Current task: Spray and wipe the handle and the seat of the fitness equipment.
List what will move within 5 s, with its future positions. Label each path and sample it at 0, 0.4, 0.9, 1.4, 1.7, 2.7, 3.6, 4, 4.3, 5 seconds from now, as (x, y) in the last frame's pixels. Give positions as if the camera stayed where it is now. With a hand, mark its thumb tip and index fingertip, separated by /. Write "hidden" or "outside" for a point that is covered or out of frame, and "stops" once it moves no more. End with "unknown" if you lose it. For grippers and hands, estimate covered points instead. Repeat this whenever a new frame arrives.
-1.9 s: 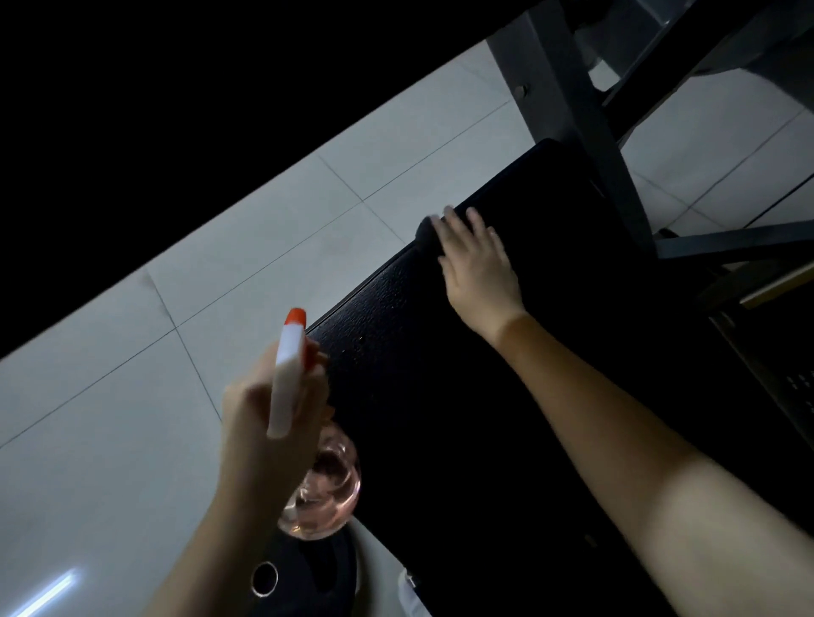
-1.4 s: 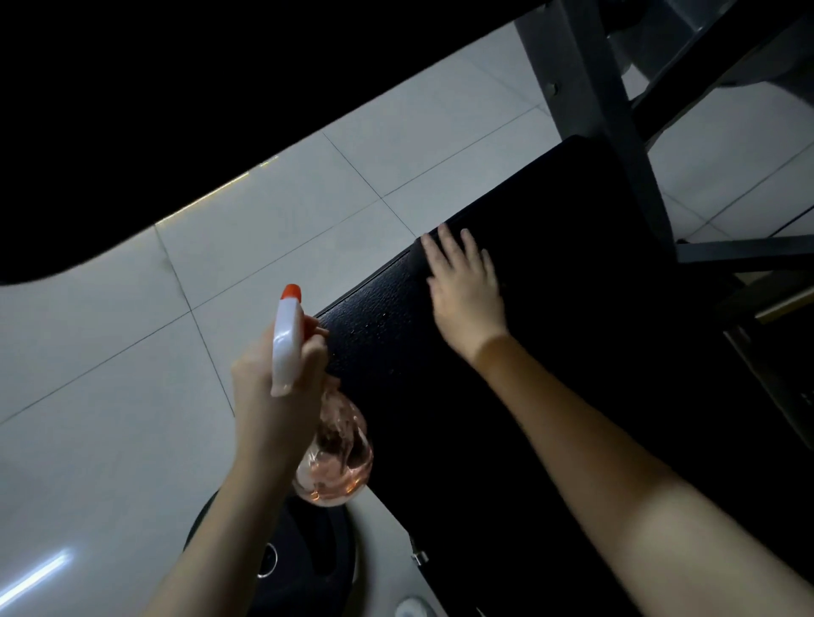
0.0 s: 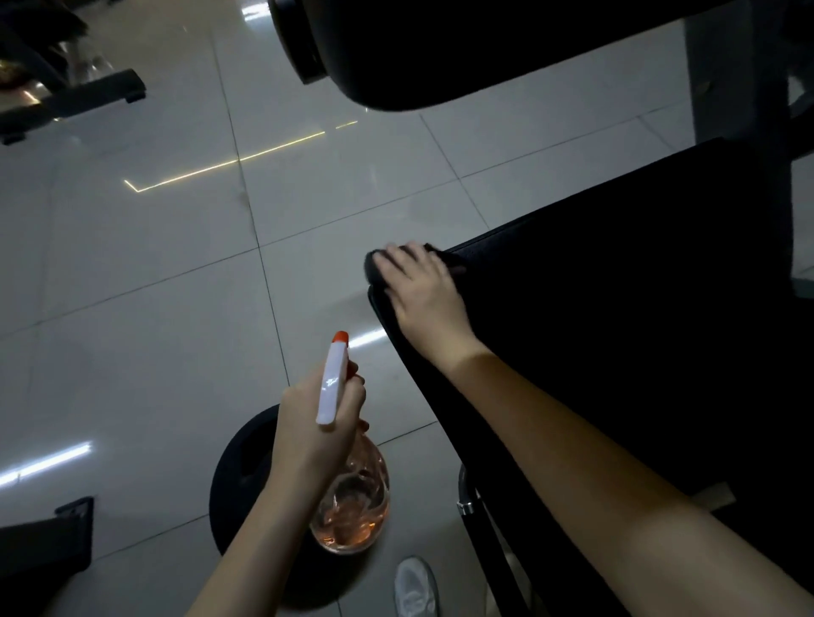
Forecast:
pink spray bottle with white and red nozzle: (345, 458) (338, 465) (374, 490) (400, 529) (427, 571) (407, 569) (373, 558) (350, 540) (356, 516) (350, 501)
small dark wiping cloth: (394, 267) (462, 269) (538, 296) (582, 313) (587, 330) (537, 339) (513, 395) (507, 451) (500, 394) (596, 497)
left hand: (354, 375)/(352, 376) (352, 387)/(354, 392) (423, 401)/(437, 388) (471, 450)/(461, 478) (503, 510)/(492, 532) (469, 486)/(454, 501) (431, 471)/(413, 471) (414, 462)/(400, 456) (423, 448)/(409, 453) (423, 436)/(414, 448)
right hand: (394, 288)/(383, 261) (457, 296)/(449, 261) (538, 321)/(534, 287) (578, 335)/(583, 290) (583, 349)/(591, 303) (542, 362)/(528, 321) (515, 421)/(515, 376) (502, 473)/(515, 431) (487, 419)/(505, 381) (571, 500)/(608, 473)

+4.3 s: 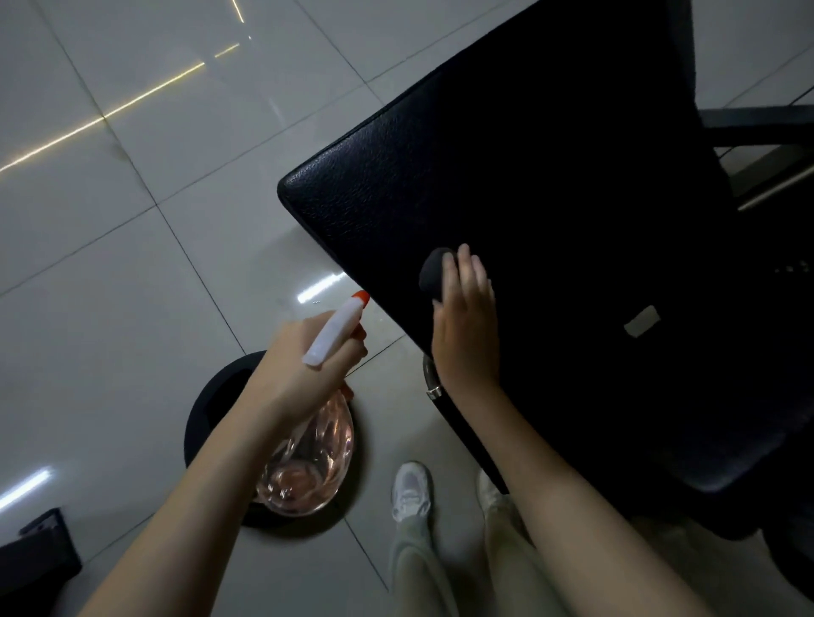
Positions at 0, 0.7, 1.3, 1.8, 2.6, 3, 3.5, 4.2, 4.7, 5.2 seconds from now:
pink spray bottle with white and red nozzle: (318, 413) (312, 405) (332, 393) (340, 367) (379, 359) (406, 295) (505, 159) (523, 87) (514, 60) (486, 50)
small dark wiping cloth: (444, 274) (548, 345) (506, 339) (525, 391) (561, 293) (562, 293) (565, 293) (559, 292) (568, 300) (526, 262)
left hand: (370, 326)/(362, 346) (371, 324)/(367, 340) (399, 318)/(384, 338) (418, 282)/(396, 316) (467, 302)/(450, 315) (486, 248)/(471, 261) (592, 131)/(610, 140) (623, 47)/(602, 64) outside/(585, 18) outside/(528, 11)
right hand: (436, 300)/(447, 261) (527, 354)/(556, 322) (487, 346)/(512, 317) (509, 402)/(531, 369) (544, 302)/(566, 271) (542, 304)/(566, 272) (553, 296)/(567, 275) (552, 295)/(564, 275) (548, 297)/(563, 274) (507, 271)/(534, 244)

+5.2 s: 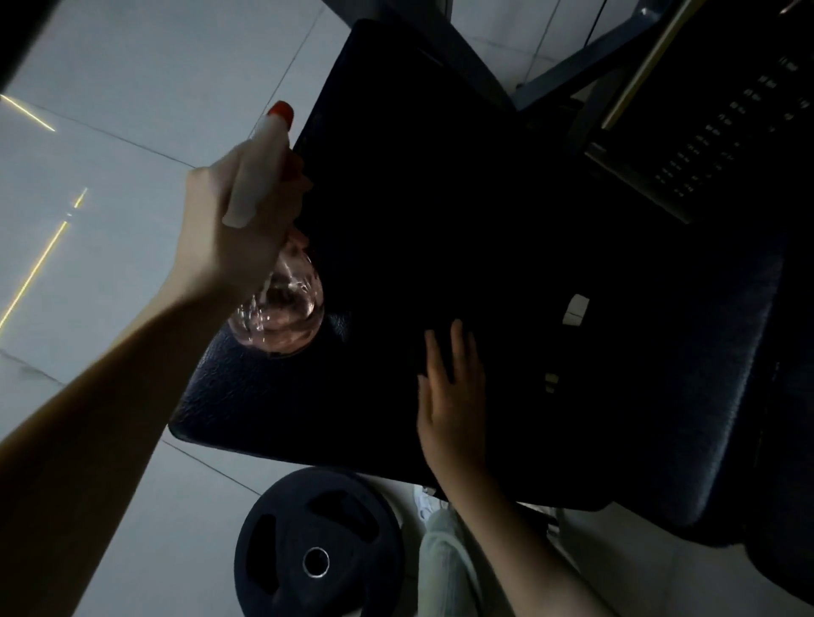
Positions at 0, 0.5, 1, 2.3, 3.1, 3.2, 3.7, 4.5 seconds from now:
pink spray bottle with white and red nozzle: (272, 252) (283, 255) (289, 257) (354, 161) (346, 169) (347, 165) (354, 156) (375, 136)
small dark wiping cloth: (438, 350) (425, 325) (416, 298) (454, 288) (453, 225) (426, 258) (433, 219) (496, 156)
left hand: (292, 151)/(294, 183) (306, 169)/(305, 184) (312, 177)/(314, 188) (390, 80)/(388, 101) (367, 91)/(362, 103) (372, 88)/(365, 103) (387, 83)/(387, 95) (415, 72)/(413, 81)
right hand: (425, 369)/(436, 327) (414, 336)/(421, 300) (403, 314)/(409, 277) (447, 299)/(447, 272) (441, 240)/(453, 207) (418, 282)/(422, 240) (420, 240)/(429, 203) (483, 169)/(498, 144)

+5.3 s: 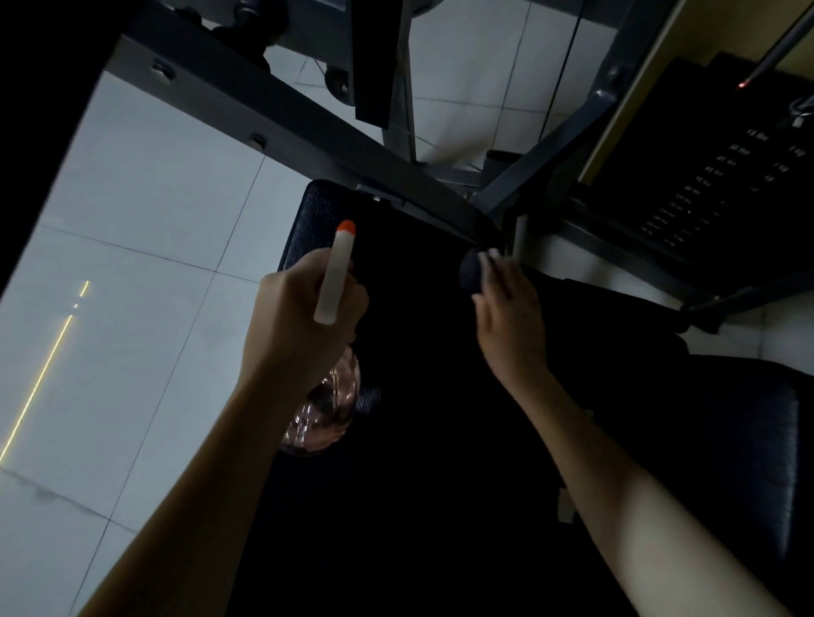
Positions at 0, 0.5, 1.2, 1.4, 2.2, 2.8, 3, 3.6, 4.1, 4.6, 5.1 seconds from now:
pink spray bottle with white and red nozzle: (326, 354) (348, 368) (394, 403) (370, 425) (340, 556) (362, 482) (354, 487) (354, 481) (361, 481) (384, 376) (396, 370)
small dark wiping cloth: (482, 272) (533, 316) (651, 363) (648, 367) (592, 405) (547, 437) (491, 453) (511, 527) (524, 477) (527, 445) (526, 402)
left hand: (355, 282)/(350, 296) (400, 307)/(392, 306) (479, 367)/(462, 372) (477, 409)/(466, 402) (459, 553)/(471, 524) (433, 416)/(417, 408) (423, 428)/(410, 412) (421, 415)/(407, 406) (422, 419)/(405, 409) (431, 304)/(428, 311) (446, 303)/(430, 309)
right hand: (478, 289)/(484, 257) (519, 334)/(523, 299) (637, 344)/(618, 328) (633, 346)/(617, 325) (585, 387)/(566, 366) (530, 448)/(536, 401) (476, 469)/(490, 423) (492, 551)/(504, 499) (504, 493)/(515, 449) (511, 455)/(517, 414) (508, 415)/(513, 373)

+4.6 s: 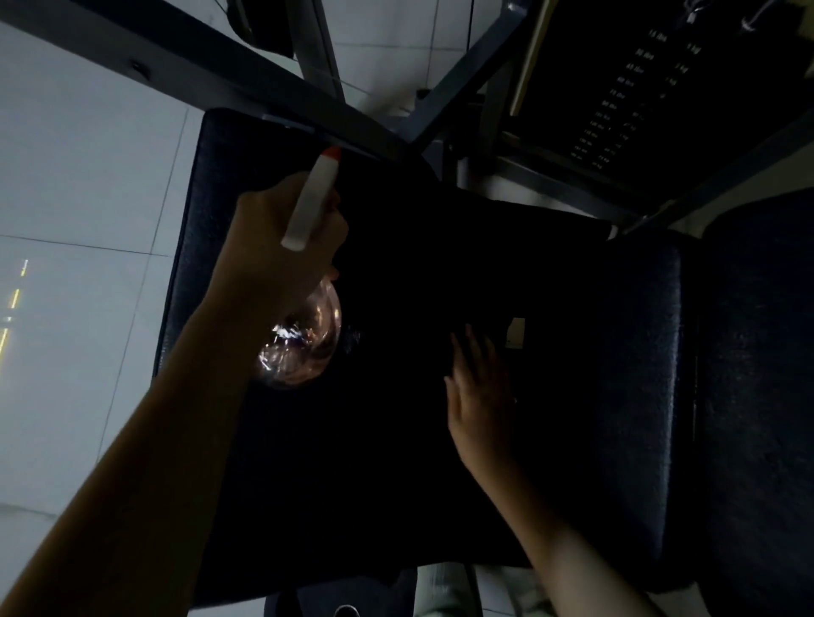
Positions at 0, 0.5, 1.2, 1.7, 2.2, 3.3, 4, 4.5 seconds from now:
pink spray bottle with white and red nozzle: (301, 290) (313, 284) (328, 234) (334, 233) (336, 239) (350, 267) (354, 290) (466, 407)
small dark wiping cloth: (464, 354) (461, 315) (442, 221) (451, 216) (510, 221) (514, 252) (578, 289) outside
left hand: (337, 210)/(338, 220) (354, 209)/(342, 221) (363, 151)/(352, 171) (368, 156)/(359, 173) (369, 167)/(361, 182) (388, 201)/(383, 199) (464, 283)/(449, 224) (540, 361)/(557, 311)
right hand: (449, 365)/(454, 327) (445, 330)/(447, 291) (431, 231)/(442, 197) (434, 233)/(440, 191) (491, 236)/(518, 193) (498, 269)/(503, 250) (567, 256)/(537, 266) outside

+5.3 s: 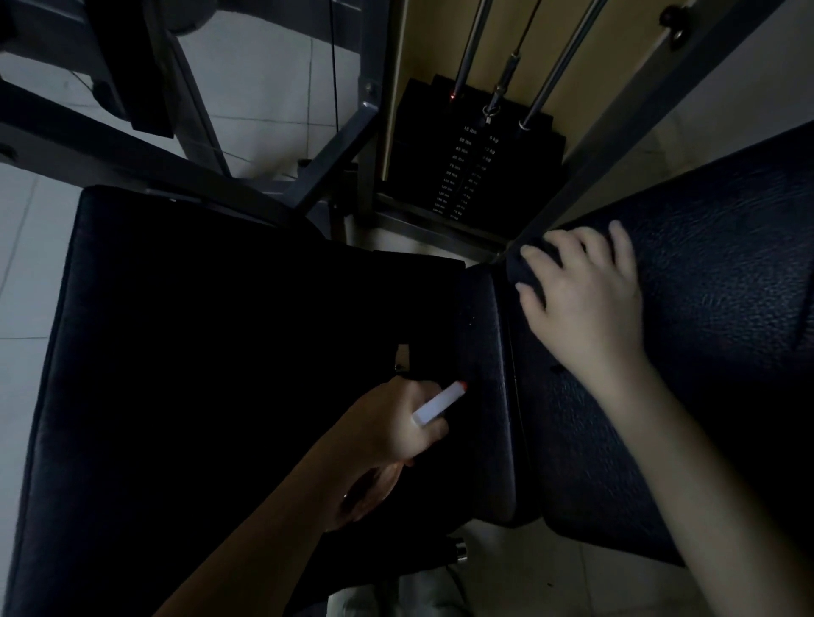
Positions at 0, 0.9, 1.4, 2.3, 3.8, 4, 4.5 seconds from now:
pink spray bottle with white and red nozzle: (384, 462) (365, 437) (326, 512) (315, 437) (320, 435) stops
small dark wiping cloth: (537, 265) (527, 269) (514, 281) (463, 285) (436, 308) (439, 293) (468, 286)
left hand: (448, 415)/(460, 382) (419, 375)/(418, 347) (410, 478)/(409, 468) (350, 373)/(354, 372) (355, 379)/(357, 364) (356, 383)/(358, 361) (357, 378)/(359, 374)
right hand: (531, 277)/(539, 245) (521, 280)/(528, 252) (510, 295)/(515, 267) (452, 294)/(448, 260) (418, 317)/(416, 292) (424, 297)/(422, 271) (454, 299)/(450, 258)

